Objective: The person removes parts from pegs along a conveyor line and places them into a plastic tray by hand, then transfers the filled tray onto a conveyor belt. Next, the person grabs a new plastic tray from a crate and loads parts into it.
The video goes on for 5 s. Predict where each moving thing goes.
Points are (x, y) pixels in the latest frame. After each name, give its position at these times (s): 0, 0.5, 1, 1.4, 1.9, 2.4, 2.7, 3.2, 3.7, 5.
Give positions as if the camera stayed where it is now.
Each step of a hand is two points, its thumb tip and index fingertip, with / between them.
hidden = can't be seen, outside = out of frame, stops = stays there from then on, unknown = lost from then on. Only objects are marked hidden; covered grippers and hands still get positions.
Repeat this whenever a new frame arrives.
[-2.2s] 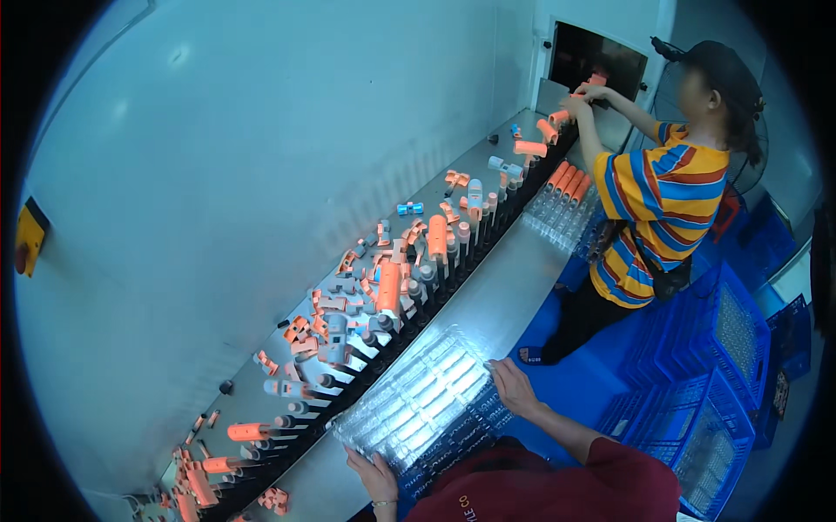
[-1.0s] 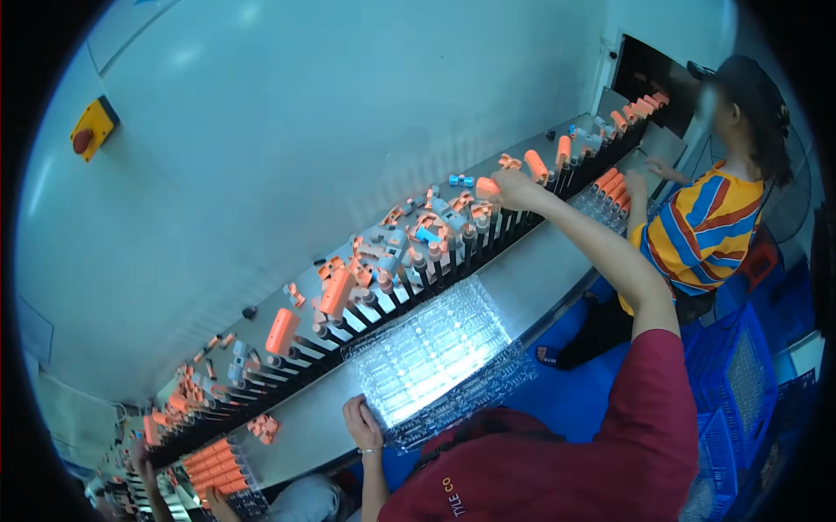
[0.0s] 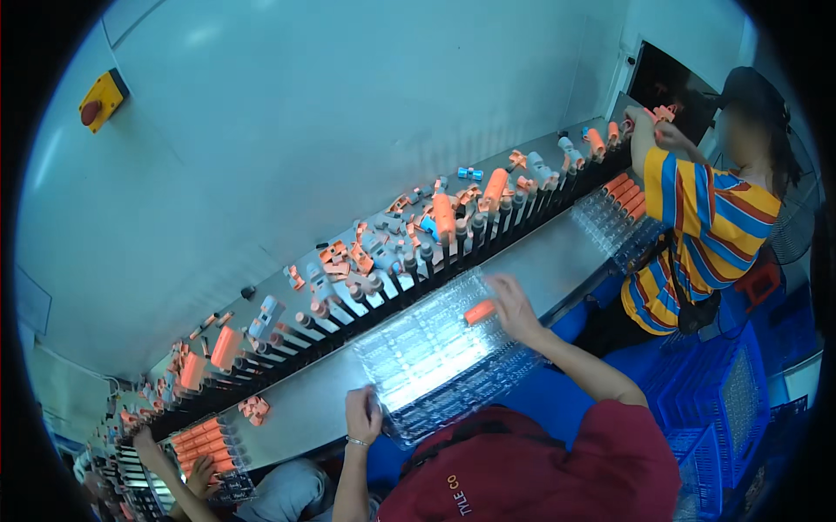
orange plastic shell: (495, 187) (507, 184) (494, 175) (515, 178) (496, 198) (585, 209) (620, 185) (630, 180) stops
orange plastic shell: hidden hidden hidden (630, 115) (630, 115) (630, 115) (630, 115) (579, 140) (573, 213) (625, 170)
left hand: (379, 407)/(374, 391) (421, 379)/(421, 372) (467, 354)/(466, 346) (498, 333)/(493, 323) (532, 310)/(525, 297) (563, 285)/(555, 274) (571, 281)/(564, 270) (603, 252)/(596, 244) (626, 231)/(618, 223) (662, 193)/(656, 187)
right hand: (494, 299)/(485, 281) (494, 205)/(475, 186) (471, 215)/(471, 198) (478, 217)/(476, 199) (476, 218)/(472, 209) (565, 242)/(554, 230) (594, 214)/(587, 199) (602, 133)/(596, 125) (619, 186)/(611, 173) (674, 97)/(672, 86)

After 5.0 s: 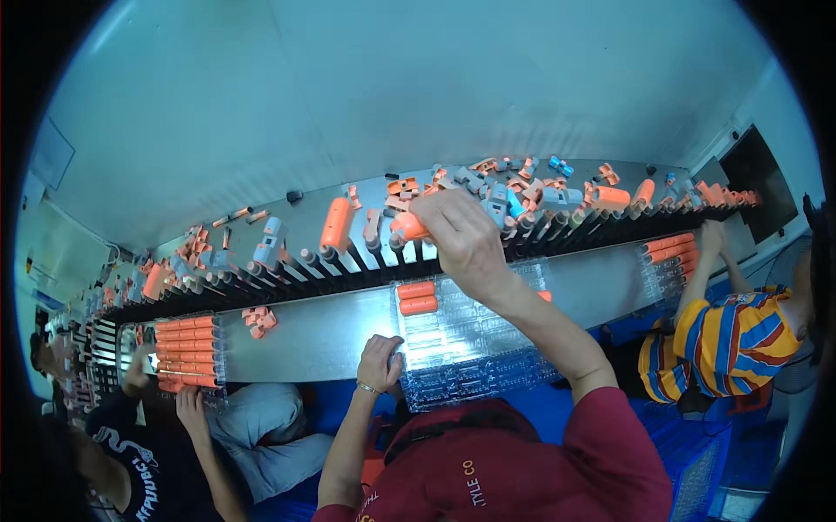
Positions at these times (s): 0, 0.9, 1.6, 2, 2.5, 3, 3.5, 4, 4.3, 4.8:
orange plastic shell: (411, 224) (586, 294) stops
orange plastic shell: (643, 196) (643, 196) (635, 208) (603, 300) (591, 309) stops
orange plastic shell: hidden hidden (717, 188) (717, 188) (709, 188) (687, 188) (689, 279) (688, 286) (590, 324) (590, 324)
left hand: (400, 357)/(399, 344) (476, 342)/(478, 330) (540, 331)/(539, 318) (571, 324)/(564, 302) (599, 315)/(594, 295) (632, 305)/(628, 291) (662, 294)/(657, 282) (677, 288)/(674, 277) (685, 283)/(682, 274) (698, 277)/(694, 269)
right hand: (426, 234)/(416, 210) (638, 209)/(640, 197) (637, 222)/(638, 199) (604, 308)/(597, 292) (726, 199)/(730, 184) (707, 196)/(707, 181) (706, 280)/(706, 261) (704, 286)/(707, 261) (753, 215)/(755, 204) (752, 194)/(751, 179)

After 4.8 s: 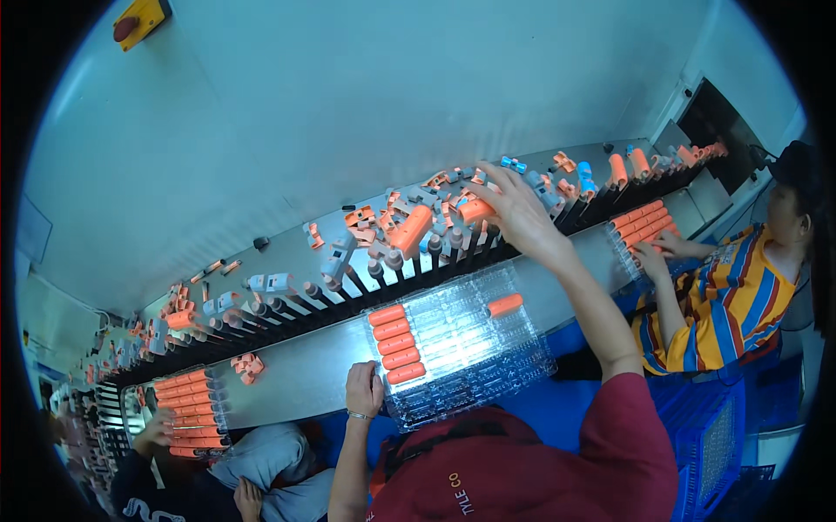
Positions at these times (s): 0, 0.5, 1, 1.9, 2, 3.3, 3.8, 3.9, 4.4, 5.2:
orange plastic shell: (477, 209) (465, 211) (433, 220) (551, 342) (550, 339) (578, 329) (663, 286) stops
orange plastic shell: hidden hidden hidden hidden hidden (710, 144) (710, 144) (710, 144) (718, 144) (749, 232)
right hand: (495, 211)/(477, 184) (466, 223)/(478, 182) (461, 228)/(459, 214) (599, 326)/(595, 310) (601, 320)/(599, 304) (664, 282)/(663, 272) (709, 189)/(707, 182) (723, 157)/(726, 147) (718, 153)/(716, 139) (733, 251)/(732, 234)

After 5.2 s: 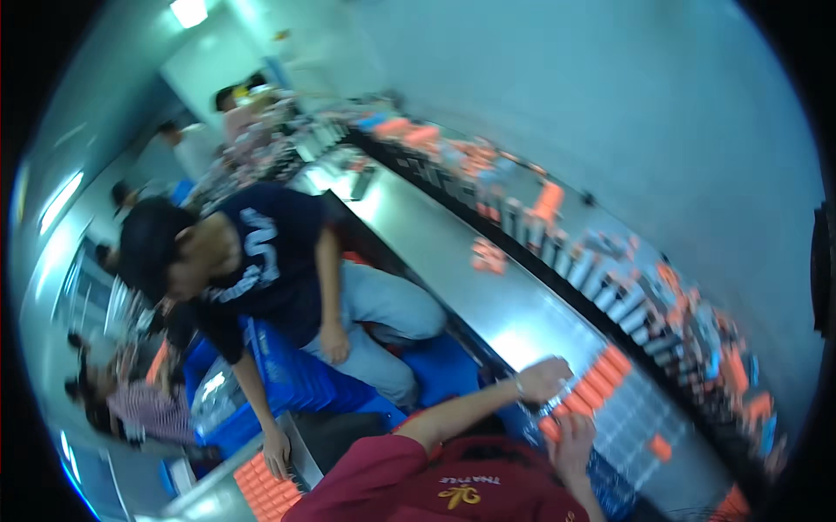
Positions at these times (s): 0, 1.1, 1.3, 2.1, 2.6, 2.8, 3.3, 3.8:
clear plastic tray: (614, 444) (674, 509) (675, 520) stops
orange plastic shell: (551, 427) outside stops
orange plastic shell: hidden hidden hidden hidden (807, 323) (796, 355) outside outside
left hand: (559, 387)/(565, 379) (673, 473)/(678, 470) unknown
right hand: (544, 438)/(561, 417) outside unknown

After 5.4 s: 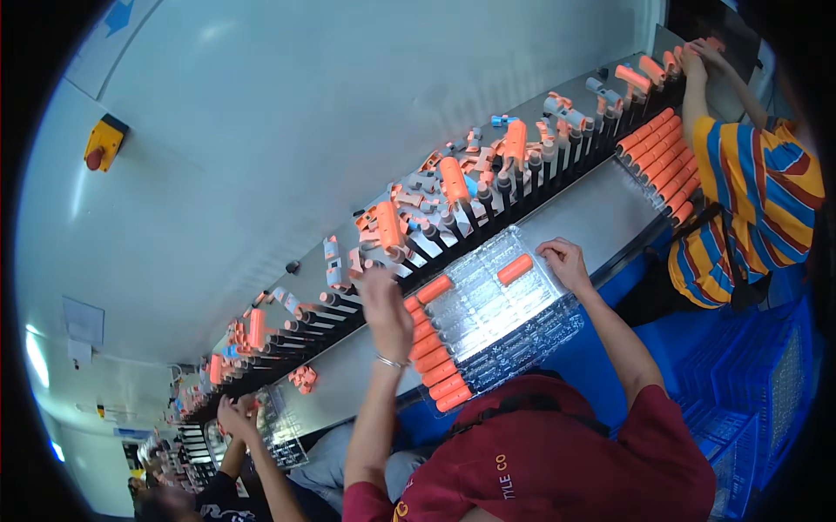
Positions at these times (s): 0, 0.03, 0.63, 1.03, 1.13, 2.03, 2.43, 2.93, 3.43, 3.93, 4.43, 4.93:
orange plastic shell: (388, 224) (388, 224) (309, 287) (373, 350) (387, 357) (446, 294) (439, 298) stops
orange plastic shell: (515, 141) (515, 141) (515, 141) (373, 238) (362, 246) (465, 265) stops
orange plastic shell: hidden hidden (537, 124) (537, 124) (537, 124) (537, 124) (537, 124) (313, 272) (394, 362) (420, 353) (448, 309) (447, 309)
orange plastic shell: hidden hidden hidden hidden hidden (549, 113) (549, 113) (549, 113) (353, 232) (302, 302) (468, 280) (471, 276)
left hand: (407, 290)/(406, 269) (389, 278)/(384, 253) (303, 299)/(299, 281) (378, 358)/(366, 343) (391, 365)/(380, 351) (446, 308)/(445, 285) (376, 272)/(372, 257) (321, 284)/(316, 266) (403, 368)/(391, 350) (428, 363)/(416, 342) (446, 323)/(452, 299) (390, 225)/(411, 189)
right hand: (546, 252)/(539, 252) (548, 252)/(540, 251) (546, 251)/(539, 249) (383, 251)/(365, 245) (373, 257)/(361, 249) (477, 272)/(460, 258) (483, 285)/(473, 271) (482, 284)/(472, 274) (359, 253)/(371, 241) (331, 303)/(313, 284) (486, 281)/(471, 265) (484, 275)/(477, 263)

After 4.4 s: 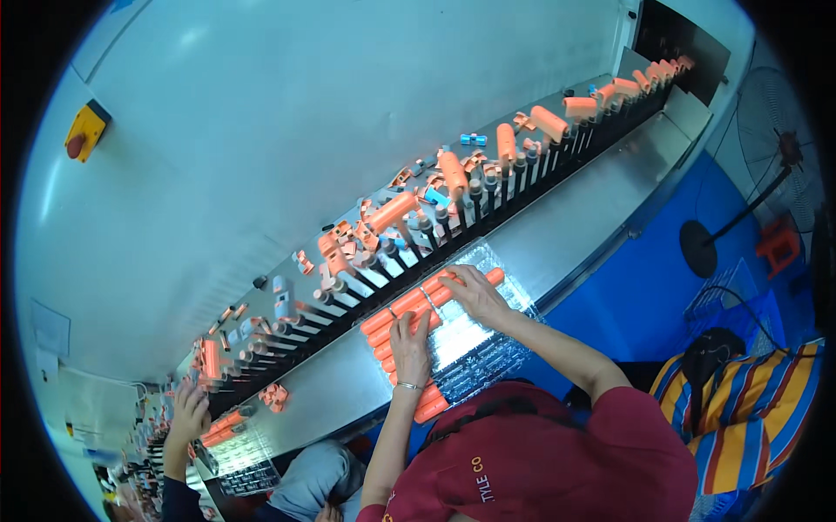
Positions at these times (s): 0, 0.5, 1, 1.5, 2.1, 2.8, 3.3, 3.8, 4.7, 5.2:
orange plastic shell: (392, 211) (392, 211) (321, 269) (431, 365) (426, 338) (436, 332) stops
orange plastic shell: (549, 123) (549, 123) (549, 123) (363, 220) (389, 304) (458, 301) stops
orange plastic shell: hidden hidden hidden hidden (560, 120) (560, 120) (498, 148) (467, 315) stops
orange plastic shell: hidden hidden hidden hidden hidden (614, 113) (614, 113) (614, 113) (450, 178) (479, 269)
left hand: (422, 336)/(427, 313) (373, 239)/(396, 205) (323, 282)/(317, 259) (430, 376)/(423, 357) (431, 349)/(420, 328) (431, 348)/(434, 321) stops
right hand: (460, 296)/(445, 280) (458, 290)/(451, 278) (464, 282)/(458, 274) (378, 234)/(380, 219) (406, 309)/(388, 291) (570, 126)/(578, 118) (504, 153)/(500, 141) (478, 322)/(458, 311) (452, 185)/(444, 163) (490, 274)/(478, 262)

